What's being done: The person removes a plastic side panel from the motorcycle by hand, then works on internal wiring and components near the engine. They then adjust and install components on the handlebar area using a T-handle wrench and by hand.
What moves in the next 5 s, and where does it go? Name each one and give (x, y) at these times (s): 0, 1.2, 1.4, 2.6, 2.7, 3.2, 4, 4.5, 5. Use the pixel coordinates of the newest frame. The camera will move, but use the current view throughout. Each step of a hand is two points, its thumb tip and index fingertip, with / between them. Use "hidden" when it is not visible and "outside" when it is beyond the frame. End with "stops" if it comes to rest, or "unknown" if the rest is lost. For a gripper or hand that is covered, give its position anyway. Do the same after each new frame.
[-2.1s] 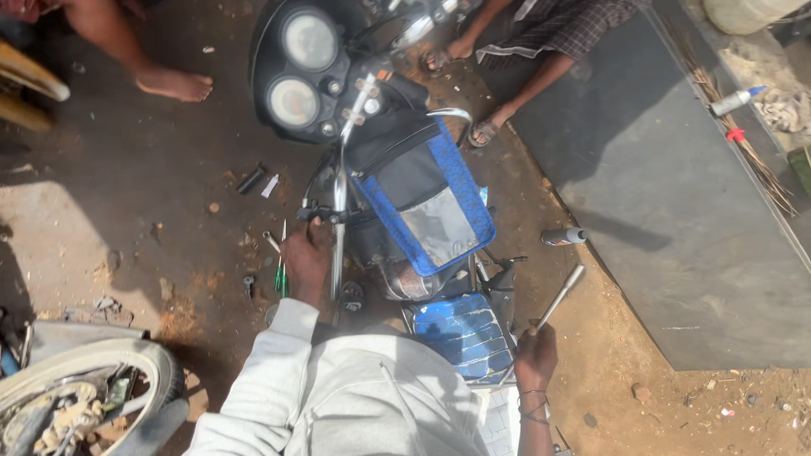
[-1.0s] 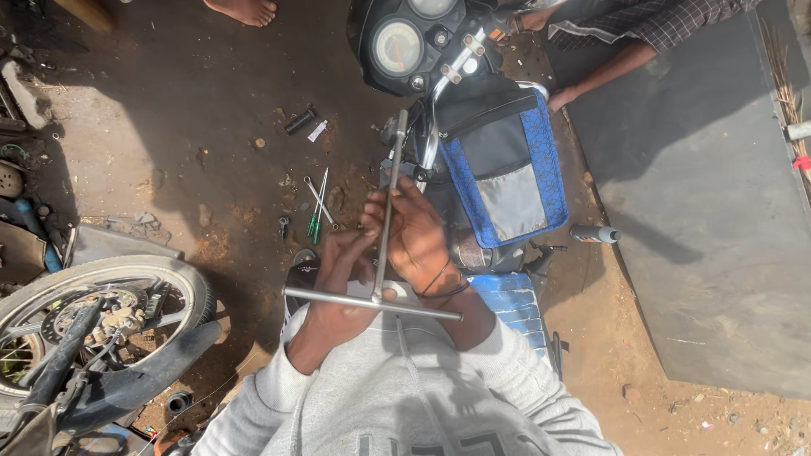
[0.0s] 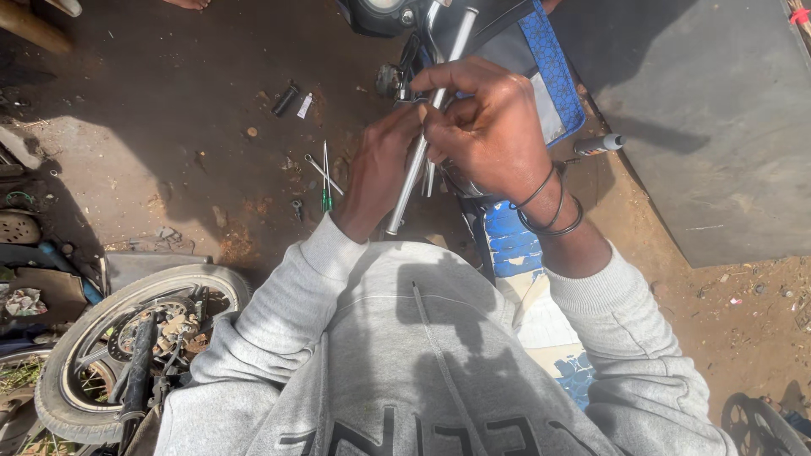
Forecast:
metal T-handle socket wrench: (424, 127) (365, 180) (389, 194) (396, 184) (379, 187) (382, 191) (385, 190) (391, 205) (402, 189)
left hand: (432, 138)/(433, 129) (338, 171)/(346, 153) (366, 219)/(367, 184) (413, 213)/(414, 203) (381, 221)/(364, 209) (382, 218)/(373, 203) (406, 222)/(418, 217) (379, 219)/(369, 219) (394, 201)/(374, 189)
right hand: (431, 117)/(423, 100) (406, 156)/(380, 147) (411, 168)/(396, 157) (409, 162)/(401, 154) (406, 163)/(398, 155) (407, 165)/(400, 155) (410, 163)/(405, 154) (400, 181)/(385, 179) (410, 169)/(398, 160)

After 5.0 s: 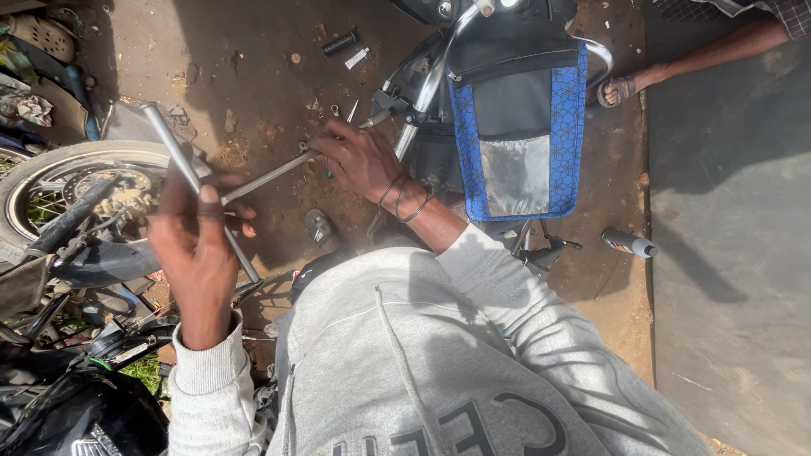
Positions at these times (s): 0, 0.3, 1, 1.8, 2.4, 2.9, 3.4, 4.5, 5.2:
metal T-handle socket wrench: (272, 175) (273, 154) (276, 162) (279, 160) (287, 163) (281, 173) (277, 159) (298, 182) (283, 187)
left hand: (198, 180)/(204, 156) (209, 194)/(218, 140) (232, 198)/(203, 155) (218, 204)/(160, 147) (203, 195)/(181, 184) (144, 191)/(113, 176) (185, 200)/(148, 168) (252, 222)/(248, 190) (256, 243)/(257, 227)

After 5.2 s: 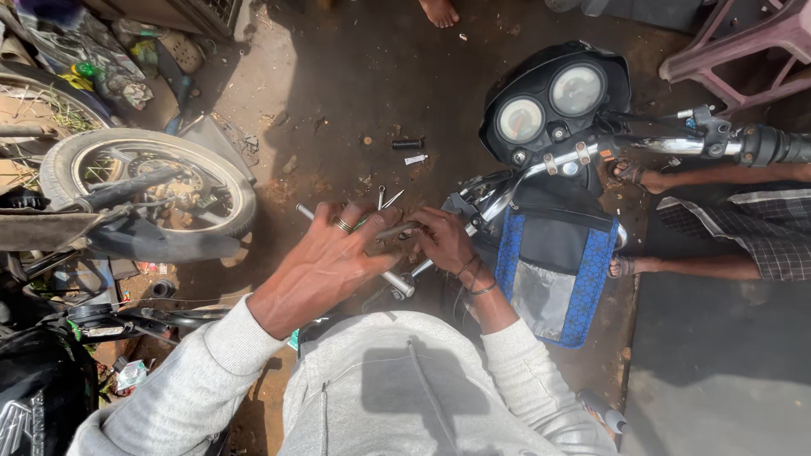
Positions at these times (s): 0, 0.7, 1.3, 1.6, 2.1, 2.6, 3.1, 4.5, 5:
metal T-handle socket wrench: (387, 236) (408, 238) (411, 242) (422, 224) (481, 188) (462, 215) (438, 215) (400, 229) (400, 238)
left hand: (370, 267)/(380, 256) (388, 253)/(413, 236) (410, 246)/(410, 215) (402, 239)/(400, 233) (428, 206)/(403, 158) (464, 223)/(467, 207) (456, 222)/(456, 203) (406, 191)/(397, 198) (422, 203)/(409, 185)
right hand: (413, 229)/(406, 224) (426, 236)/(410, 228) (429, 231)/(423, 214) (437, 228)/(430, 211) (457, 206)/(456, 200) (464, 232)/(430, 212) (429, 223)/(392, 206) (402, 248)/(402, 238) (389, 244)/(369, 236)

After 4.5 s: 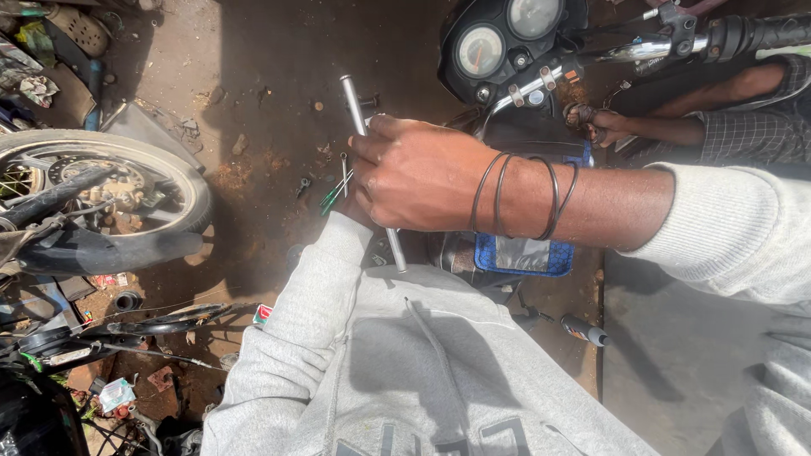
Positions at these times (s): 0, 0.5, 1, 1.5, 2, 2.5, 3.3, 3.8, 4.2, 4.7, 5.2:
metal T-handle socket wrench: (378, 177) (377, 192) (376, 188) (366, 169) (372, 159) (390, 144) (382, 117) (358, 132) (365, 138) (365, 143) (363, 155)
left hand: (376, 135)/(368, 145) (392, 155)/(374, 138) (409, 155)/(394, 131) (385, 175)/(379, 143) (225, 119)/(248, 103) outside (293, 134)/(274, 103) (278, 143)/(290, 132) (271, 116)/(282, 93) (258, 106)/(279, 91) (258, 68)/(278, 58)
right hand: (385, 196)/(382, 184) (370, 193)/(345, 188) (379, 204)/(391, 200) (333, 186)/(345, 155) (364, 189)/(389, 187) (360, 148)/(359, 110) (327, 124)/(366, 111) (323, 184)/(337, 152) (323, 156)/(350, 134) (333, 165)/(341, 175) (336, 162)/(342, 170)

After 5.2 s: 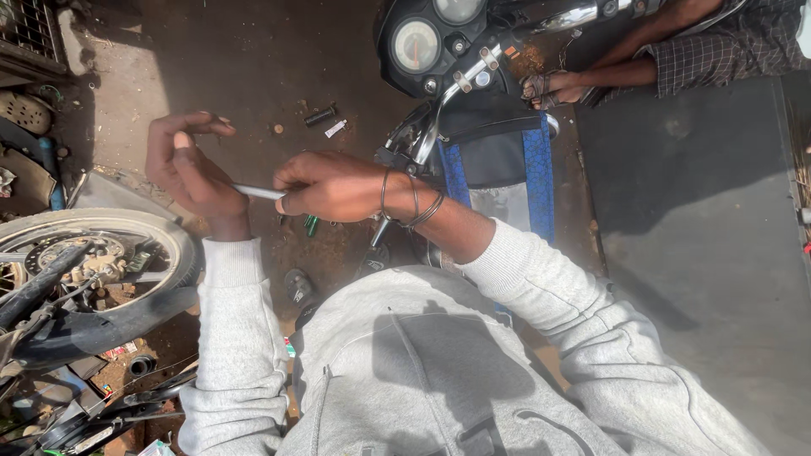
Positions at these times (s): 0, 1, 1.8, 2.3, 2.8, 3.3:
metal T-handle socket wrench: (310, 193) (325, 181) (319, 183) (359, 156) (635, 369) (520, 199)
left hand: (179, 138)/(199, 120) (168, 71)/(182, 75) (221, 37)/(235, 50) (326, 158)/(305, 137) (404, 222)/(377, 195) (373, 194)/(365, 195)
right hand: (283, 209)/(294, 213) (271, 200)/(264, 195) (286, 207)/(275, 172) (415, 171)/(416, 172) (650, 375)/(648, 378) (491, 258)/(486, 246)

